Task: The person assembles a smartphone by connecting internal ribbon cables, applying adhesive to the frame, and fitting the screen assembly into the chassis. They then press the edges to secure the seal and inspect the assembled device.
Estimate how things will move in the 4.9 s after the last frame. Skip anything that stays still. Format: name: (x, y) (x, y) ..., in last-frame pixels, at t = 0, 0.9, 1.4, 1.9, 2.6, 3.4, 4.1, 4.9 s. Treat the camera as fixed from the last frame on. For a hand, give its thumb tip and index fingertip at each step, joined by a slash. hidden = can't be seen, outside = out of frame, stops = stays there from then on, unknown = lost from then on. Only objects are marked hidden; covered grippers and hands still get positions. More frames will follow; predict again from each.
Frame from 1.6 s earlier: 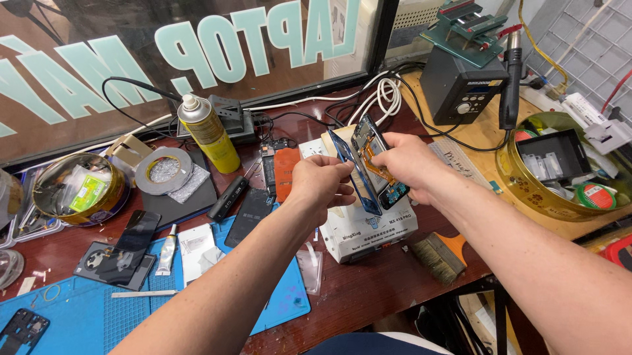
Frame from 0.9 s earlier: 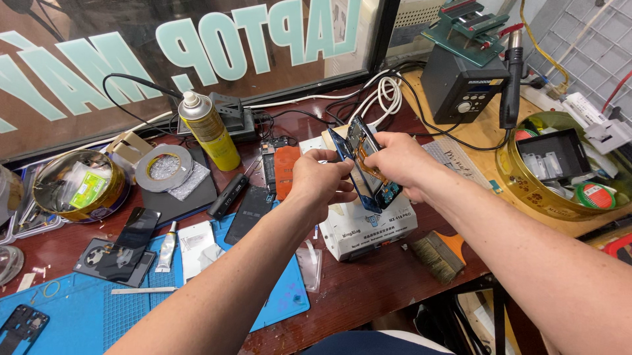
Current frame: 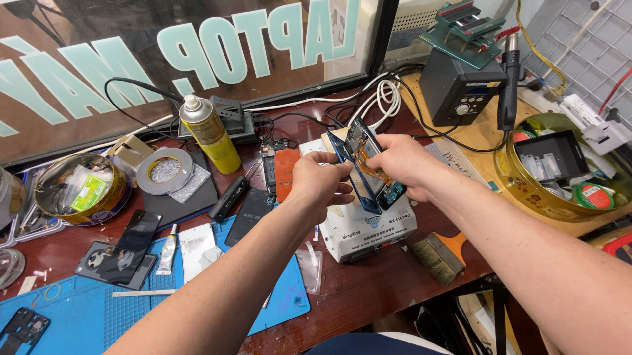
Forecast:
phone screen assembly with orange ribbon cables: (375, 164) (376, 143) (373, 143) (374, 145) (385, 163) (379, 167) (377, 166) (370, 166)
left hand: (349, 165)/(339, 162) (350, 172)/(328, 154) (349, 175)/(329, 156) (349, 177)/(334, 157) (345, 157)/(342, 156) stops
right hand: (367, 161)/(356, 156) (383, 134)/(367, 129) (379, 136)/(365, 128) (380, 135)/(365, 128) (382, 161)/(370, 154) (375, 164)/(363, 157) (372, 164)/(361, 158) (364, 169)/(356, 162)

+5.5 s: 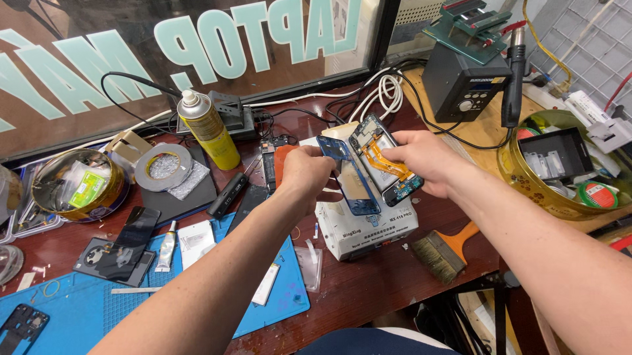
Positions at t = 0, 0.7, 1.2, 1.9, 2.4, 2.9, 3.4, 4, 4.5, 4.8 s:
blue phone frame: (349, 176) (308, 174) (318, 176) (322, 175) (326, 175) (349, 170) (363, 170) (359, 185) (349, 184) (350, 179)
phone screen assembly with orange ribbon cables: (385, 161) (369, 159) (364, 162) (364, 160) (364, 161) (371, 164) stops
left hand: (333, 164)/(335, 158) (286, 170)/(288, 161) (293, 171)/(297, 163) (298, 169)/(302, 160) (300, 169)/(303, 160) (322, 166)/(326, 150) (345, 156)/(339, 142) (334, 144)/(333, 141) (333, 138)/(334, 136) (336, 134)/(340, 133)
right hand: (384, 152)/(375, 150) (373, 150)/(374, 150) (367, 178)/(386, 146) (370, 195)/(378, 147) (374, 190)/(377, 147) (368, 135)/(367, 142) (373, 142)/(371, 145) (363, 148)/(360, 155) (358, 150)/(357, 159) (366, 160)/(361, 164)

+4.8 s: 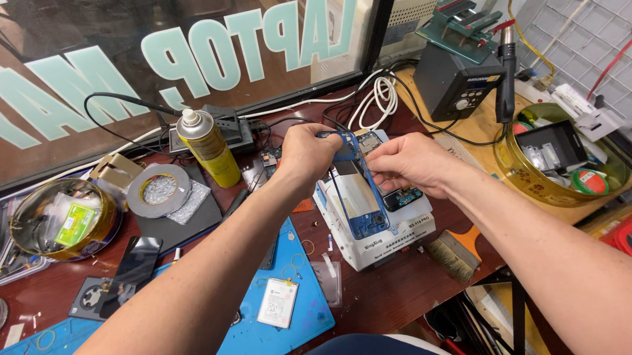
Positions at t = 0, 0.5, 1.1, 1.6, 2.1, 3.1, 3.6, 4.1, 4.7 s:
blue phone frame: (355, 185) (364, 190) (373, 188) (393, 166) (418, 147) (378, 164) (382, 167) (387, 174) (384, 176)
left hand: (339, 141)/(341, 140) (351, 143)/(352, 141) (359, 143)/(361, 141) (358, 129)/(364, 132) (335, 139)/(339, 136) (352, 139)/(354, 139) (348, 146)/(356, 139) (377, 171)/(362, 146) (374, 172)/(358, 138)
right hand: (370, 165)/(365, 169) (381, 168)/(377, 168) (380, 148)/(382, 156) (420, 135)/(368, 152) (422, 121)/(411, 136) (366, 185)/(390, 150) (369, 194)/(399, 158) (386, 208)/(411, 170) (393, 214)/(411, 177)

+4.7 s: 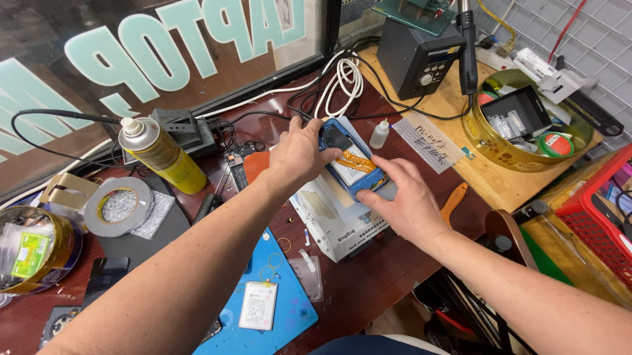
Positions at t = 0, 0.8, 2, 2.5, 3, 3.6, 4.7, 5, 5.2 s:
blue phone frame: (351, 160) (348, 161) (343, 158) (341, 153) (348, 146) (375, 124) (366, 115) (367, 117) (367, 123)
phone screen assembly with orange ribbon cables: (352, 162) (349, 163) (346, 159) (344, 154) (352, 147) (376, 126) (366, 120) (367, 123) (367, 129)
left hand: (341, 157)/(321, 123) (337, 160)/(322, 129) (329, 120)/(317, 122) (325, 116)/(319, 119) (322, 111)/(325, 125) (372, 129)/(368, 98) (352, 84)/(365, 73) (357, 85)/(368, 78) (363, 87)/(369, 82)
right hand: (363, 198)/(378, 159) (370, 188)/(383, 173) (373, 176)/(380, 177) (376, 163)/(377, 165) (386, 146)/(376, 151) (390, 111)/(381, 115) (392, 78)/(385, 72) (394, 80)/(386, 74) (390, 86)/(384, 81)

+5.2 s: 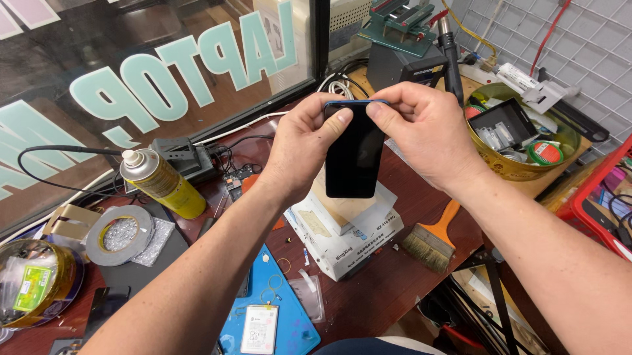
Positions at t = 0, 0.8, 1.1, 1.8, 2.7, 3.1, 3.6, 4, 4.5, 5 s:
blue phone frame: (354, 144) (354, 147) (355, 143) (366, 137) (349, 141) (348, 141) (354, 146) (363, 144) (364, 164) (360, 175)
phone screen assembly with orange ribbon cables: (354, 150) (354, 153) (354, 151) (365, 147) (349, 145) (348, 145) (355, 149) (363, 150) (363, 172) (358, 183)
left hand: (347, 112)/(353, 106) (349, 116)/(354, 110) (359, 117)/(363, 111) (358, 140)/(355, 138) (311, 131)/(311, 128) (312, 126)/(314, 119) (328, 118)/(333, 114) (356, 118)/(351, 97) (361, 165)/(359, 153) (348, 170)/(349, 163)
right hand: (372, 110)/(367, 105) (368, 116)/(368, 111) (365, 124)/(361, 111) (368, 133)/(366, 122) (395, 124)/(388, 117) (395, 132)/(389, 126) (378, 127)/(373, 101) (392, 106)/(380, 97) (373, 163)/(365, 148) (366, 173)/(364, 162)

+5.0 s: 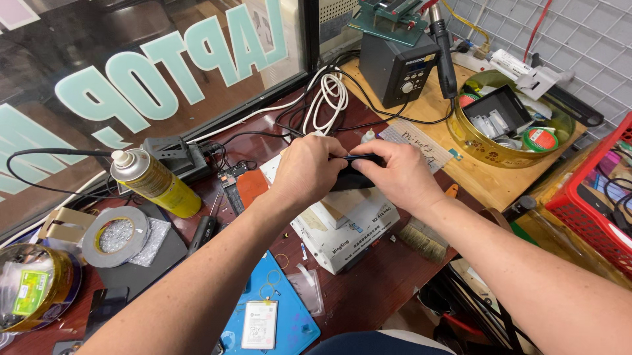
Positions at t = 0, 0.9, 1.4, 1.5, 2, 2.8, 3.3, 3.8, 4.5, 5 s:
blue phone frame: (354, 168) (327, 170) (307, 171) (306, 172) (311, 174) (323, 163) (343, 124) (336, 135) (333, 148) (331, 139)
phone screen assembly with orange ribbon cables: (353, 176) (328, 178) (307, 178) (307, 179) (312, 181) (324, 169) (343, 135) (335, 143) (334, 157) (330, 147)
left hand: (341, 163)/(343, 156) (322, 168)/(322, 158) (300, 169)/(299, 162) (302, 168)/(300, 162) (305, 171)/(302, 161) (301, 162)/(301, 154) (334, 130)/(327, 118) (326, 148)/(317, 130) (320, 130)/(322, 123) (327, 126)/(326, 121)
right hand: (360, 166)/(358, 155) (332, 165)/(333, 159) (315, 168)/(315, 155) (315, 167)/(317, 159) (321, 171)/(324, 155) (335, 159)/(340, 152) (345, 129)/(344, 112) (341, 145)/(347, 134) (339, 126)/(336, 117) (342, 121)/(340, 115)

